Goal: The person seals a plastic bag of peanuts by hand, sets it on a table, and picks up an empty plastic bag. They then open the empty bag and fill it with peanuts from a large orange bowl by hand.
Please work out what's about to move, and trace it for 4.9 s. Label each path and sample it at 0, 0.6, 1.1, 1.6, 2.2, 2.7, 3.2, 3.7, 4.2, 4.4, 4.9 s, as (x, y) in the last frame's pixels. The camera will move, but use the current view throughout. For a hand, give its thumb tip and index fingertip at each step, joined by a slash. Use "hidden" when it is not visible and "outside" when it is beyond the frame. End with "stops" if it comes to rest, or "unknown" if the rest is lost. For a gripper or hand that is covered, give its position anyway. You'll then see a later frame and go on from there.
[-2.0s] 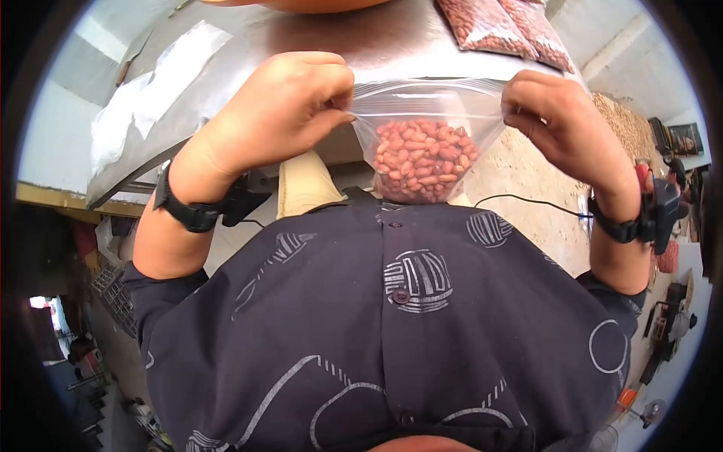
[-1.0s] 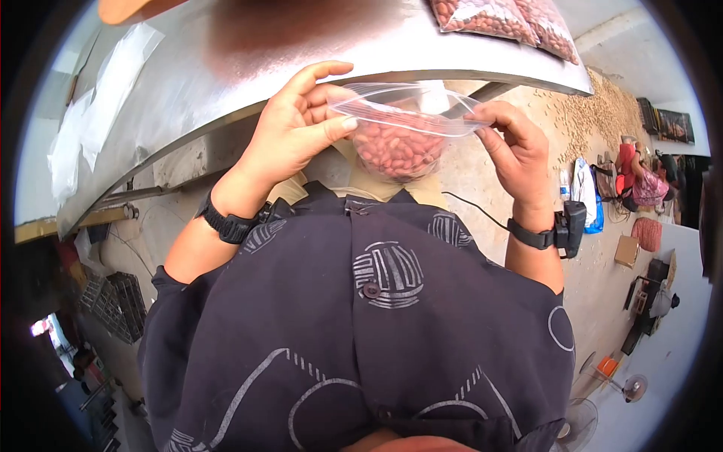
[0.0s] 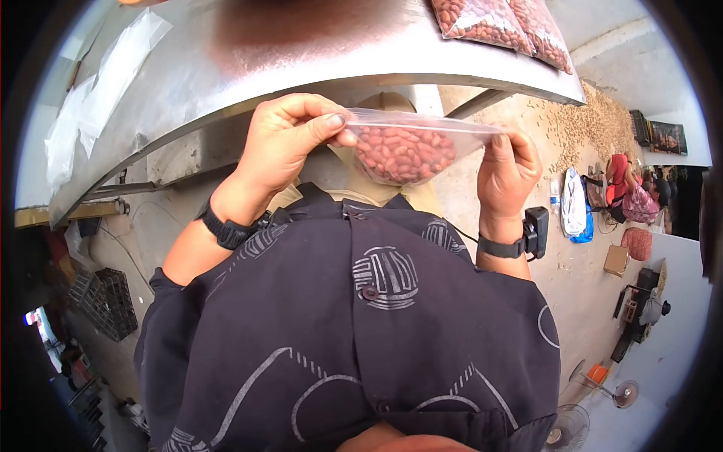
clear zip bag full of peanuts: (407, 147) (439, 156) (412, 165) (408, 167) (407, 166) (411, 173) (411, 176) (408, 177) (406, 178) (409, 172) (409, 170)
left hand: (335, 114)/(346, 112) (457, 141)/(474, 100) (449, 126)/(445, 109) (452, 129)/(447, 117) (455, 126)/(450, 116) (457, 129)/(451, 121) (454, 132)/(450, 124) (454, 132)/(450, 122) (462, 132)/(457, 121) (454, 127)/(452, 119) (442, 123)/(443, 113)
right hand: (494, 135)/(493, 127) (483, 132)/(483, 130) (475, 134)/(477, 130) (468, 133)/(467, 126) (469, 136)/(465, 123) (473, 134)/(470, 128) (471, 138)/(472, 129) (471, 139)/(470, 129) (472, 138)/(470, 127) (475, 137)/(474, 131) (470, 132)/(470, 129)

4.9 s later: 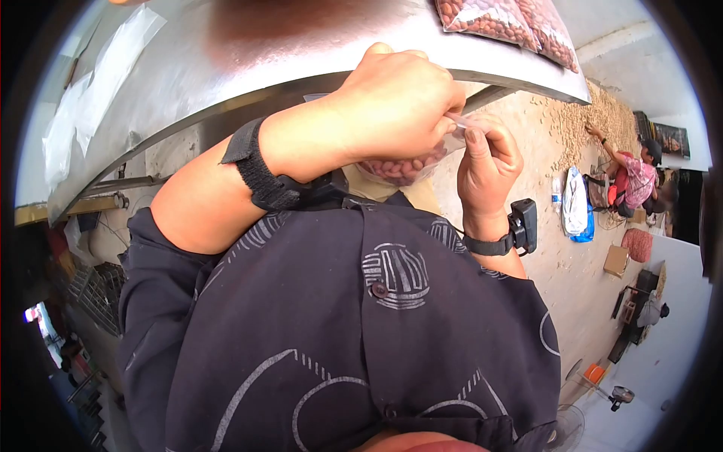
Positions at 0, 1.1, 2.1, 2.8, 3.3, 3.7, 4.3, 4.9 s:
clear zip bag full of peanuts: (401, 167) (368, 135) (359, 157) (386, 149) (390, 142) (384, 146) (529, 140) outside
left hand: (436, 119)/(437, 108) (318, 101)/(314, 95) (368, 115)/(364, 107) (352, 114)/(341, 105) (336, 108)/(332, 103) (360, 186)/(380, 133) (483, 129)/(474, 86) (245, 95)/(246, 46)
right hand: (466, 129)/(465, 126) (478, 132)/(480, 129) (392, 128)/(391, 111) (476, 142)/(478, 140) (438, 176)/(451, 119) (403, 186)/(415, 126) (545, 195)/(520, 120) outside

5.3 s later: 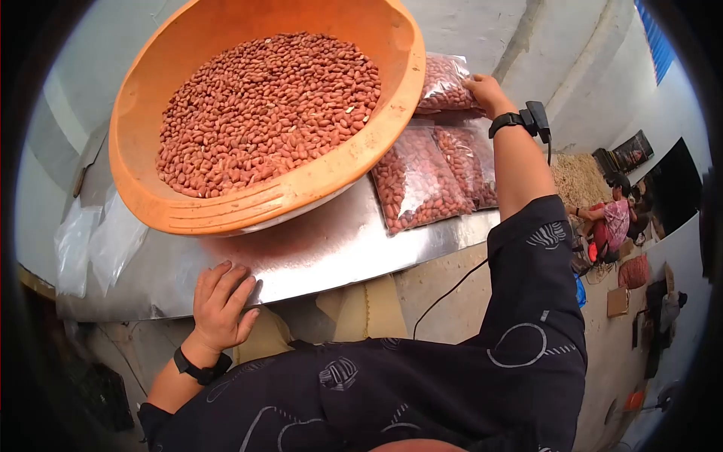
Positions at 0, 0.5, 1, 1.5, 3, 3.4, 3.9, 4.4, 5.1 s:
clear zip bag full of peanuts: (444, 82) (447, 84) (443, 93) (434, 117) stops
clear plastic zip bag: (117, 240) (117, 240) (117, 240) (117, 240) (118, 230) (115, 278) (225, 280) (203, 302) (202, 303)
left hand: (257, 311)/(250, 280) (257, 308)/(248, 278) (256, 310)/(247, 279) (194, 308)/(186, 289) (100, 239)/(98, 243) (106, 245)/(108, 255) (209, 240)/(216, 242) (223, 268)/(231, 270) (219, 266)/(232, 266)
right hand: (459, 80)/(459, 80) (459, 59)/(466, 43) (434, 65)/(433, 55) (389, 214)/(390, 215) (366, 235)/(361, 232) (365, 245)/(359, 237) (254, 291)/(251, 261) (246, 296)/(228, 274) (233, 295)/(224, 269)

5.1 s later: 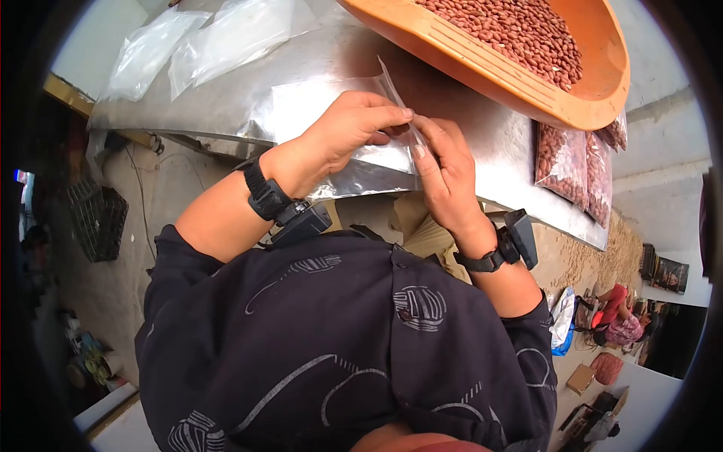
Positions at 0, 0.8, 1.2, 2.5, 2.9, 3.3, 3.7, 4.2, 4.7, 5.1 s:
clear plastic zip bag: (345, 141) (344, 128) (365, 124) (356, 87) (340, 77) (337, 82) (333, 93) (341, 113) (289, 145) (252, 190)
left hand: (404, 112)/(409, 120) (406, 124)/(403, 129) (394, 110)/(389, 116) (390, 106)/(398, 92) (387, 105)/(388, 98) (391, 104)/(385, 99) (385, 115)/(378, 109) (397, 119)/(388, 116) (352, 140)/(350, 136) (347, 151)/(341, 144)
right hand: (415, 149)/(416, 118) (403, 144)/(407, 131) (429, 126)/(424, 116) (556, 49)/(553, 26) (491, 67)/(490, 43) (507, 65)/(496, 61) (515, 38)/(514, 35) outside (356, 114)/(362, 118) (342, 112)/(348, 120)

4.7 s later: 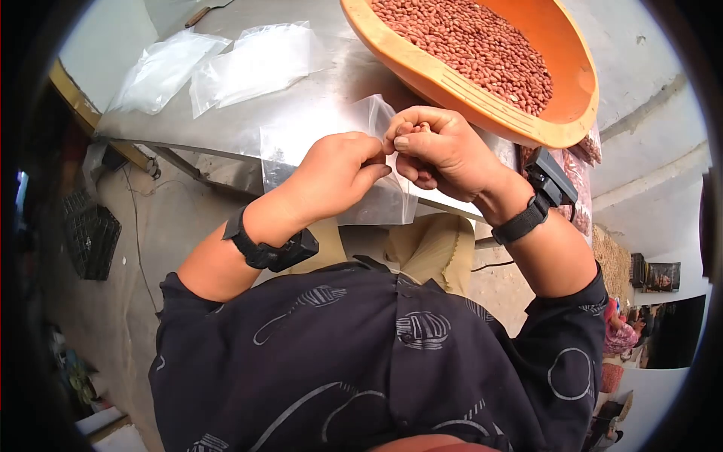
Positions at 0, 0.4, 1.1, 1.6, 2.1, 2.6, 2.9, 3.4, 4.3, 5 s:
clear plastic zip bag: (339, 160) (327, 185) (338, 79) (304, 41) (334, 90) (358, 69) (368, 40) (374, 34) (399, 51) (387, 66)
left hand: (378, 164)/(376, 161) (382, 169)/(380, 163) (317, 5)/outside outside (313, 25)/(323, 10) (306, 4)/outside outside outside outside outside
right hand: (394, 139)/(396, 143) (374, 139)/(378, 146) (342, 20)/(348, 11) outside (418, 101)/(400, 100) (495, 11)/(483, 1) (500, 45)/(502, 40) (423, 53)/(417, 38) outside outside

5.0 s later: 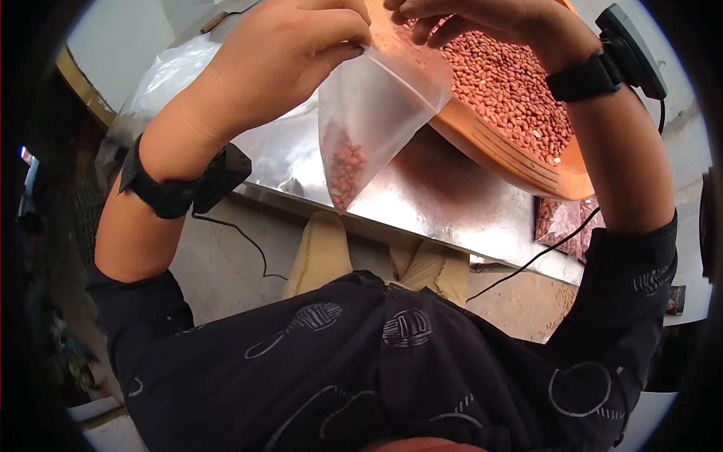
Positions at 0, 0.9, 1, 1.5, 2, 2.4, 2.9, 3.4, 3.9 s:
clear plastic zip bag: (373, 115) (387, 89) (385, 93) (383, 104) (374, 121) (376, 122) (384, 115) (388, 99) (391, 107)
left hand: (360, 49)/(366, 40) (348, 49)/(361, 38) (344, 50)/(357, 41) (356, 49)/(370, 43) (350, 50)/(364, 42) (351, 51)/(365, 42) (341, 72)/(352, 53) (359, 91)/(357, 69) (352, 83)/(361, 72)
right hand: (406, 11)/(392, 11) (455, 104)/(450, 81) (455, 104)/(446, 85) (460, 23)/(457, 22) (374, 64)/(370, 63) (385, 89)/(360, 73) (489, 71)/(487, 68) (441, 110)/(428, 80) (480, 77)/(481, 77)

